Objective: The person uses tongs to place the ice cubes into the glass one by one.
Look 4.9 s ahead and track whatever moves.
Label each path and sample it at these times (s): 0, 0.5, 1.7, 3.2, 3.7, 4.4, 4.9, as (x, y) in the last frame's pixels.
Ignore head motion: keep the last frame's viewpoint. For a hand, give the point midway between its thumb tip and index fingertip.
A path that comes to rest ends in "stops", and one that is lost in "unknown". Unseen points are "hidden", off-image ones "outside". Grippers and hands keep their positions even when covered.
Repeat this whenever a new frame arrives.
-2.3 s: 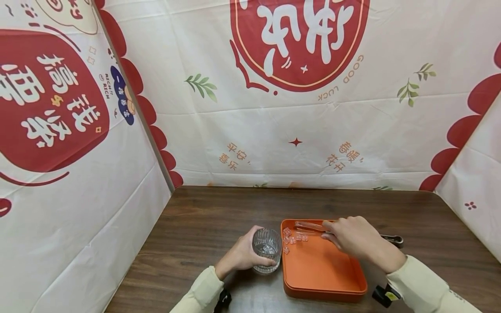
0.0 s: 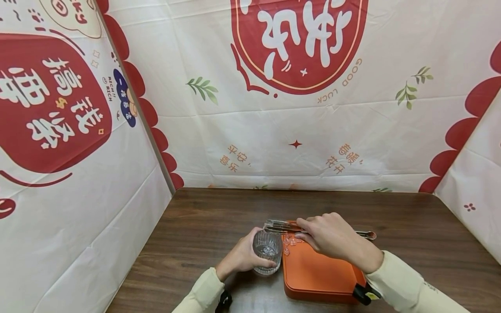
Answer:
metal tongs: (320, 230) (327, 230) (334, 242) (330, 242) (330, 243) (333, 242) (338, 237)
clear ice cube: (287, 252) (287, 252) (287, 252) (287, 249) (287, 249) (287, 248) (291, 240)
right hand: (309, 234) (314, 234) (324, 249) (322, 254) (322, 255) (324, 252) (329, 246)

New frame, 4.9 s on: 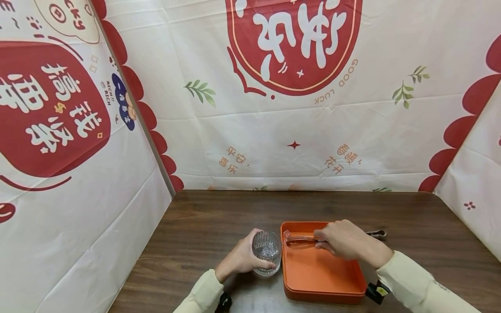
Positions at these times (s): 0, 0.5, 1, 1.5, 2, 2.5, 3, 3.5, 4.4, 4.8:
metal tongs: (337, 237) (338, 232) (337, 229) (330, 224) (323, 223) (320, 224) (319, 224) (322, 226) (339, 229) (345, 230)
clear ice cube: (290, 241) (288, 234) (286, 230) (278, 226) (270, 225) (268, 226) (267, 226) hidden hidden hidden
right hand: (328, 246) (329, 240) (327, 235) (321, 230) (314, 230) (311, 230) (311, 230) (311, 232) (323, 231) (329, 233)

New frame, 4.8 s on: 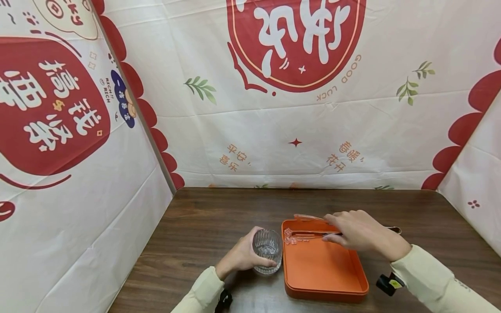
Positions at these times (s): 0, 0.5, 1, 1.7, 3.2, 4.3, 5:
clear ice cube: (306, 238) (306, 238) (306, 238) (304, 236) (303, 236) (304, 226) (298, 221)
right hand: (330, 231) (334, 237) (336, 241) (337, 243) (337, 244) (339, 234) (335, 229)

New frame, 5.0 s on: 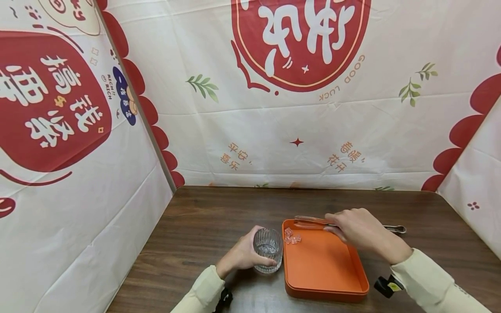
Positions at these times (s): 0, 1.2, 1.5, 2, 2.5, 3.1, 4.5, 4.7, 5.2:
metal tongs: (351, 226) (326, 226) (323, 226) (321, 227) (322, 230) (336, 233) (339, 235) stops
clear ice cube: (300, 221) (275, 225) (273, 225) (271, 227) hidden hidden hidden hidden hidden
right hand: (336, 229) (315, 232) (312, 233) (311, 234) (311, 236) (321, 236) (328, 241) (328, 242) (333, 247)

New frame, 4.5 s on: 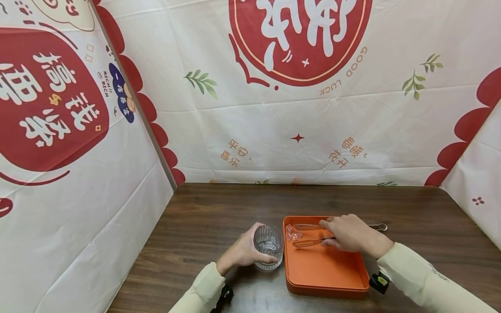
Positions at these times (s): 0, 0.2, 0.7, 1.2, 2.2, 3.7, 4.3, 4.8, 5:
metal tongs: (341, 231) (340, 231) (343, 233) (344, 236) (346, 239) (351, 231) (349, 225) (338, 225) (333, 226)
clear ice cube: (299, 235) (299, 235) (299, 236) (299, 236) (300, 237) (301, 227) (295, 220) (283, 222) (279, 224)
right hand: (329, 237) (329, 239) (334, 243) (334, 245) (334, 247) (338, 236) (335, 228) (325, 231) (321, 233)

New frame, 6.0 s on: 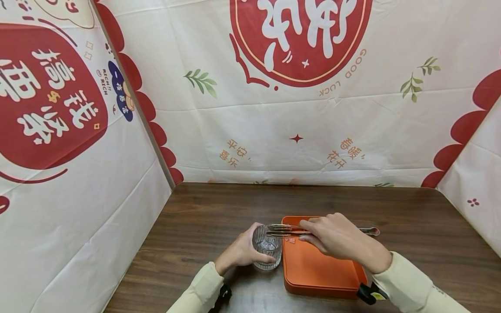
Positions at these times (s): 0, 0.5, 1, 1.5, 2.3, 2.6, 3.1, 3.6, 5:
metal tongs: (323, 230) (330, 232) (338, 233) (339, 237) (335, 239) stops
right hand: (313, 238) (315, 236) (323, 237) (326, 240) (325, 244) stops

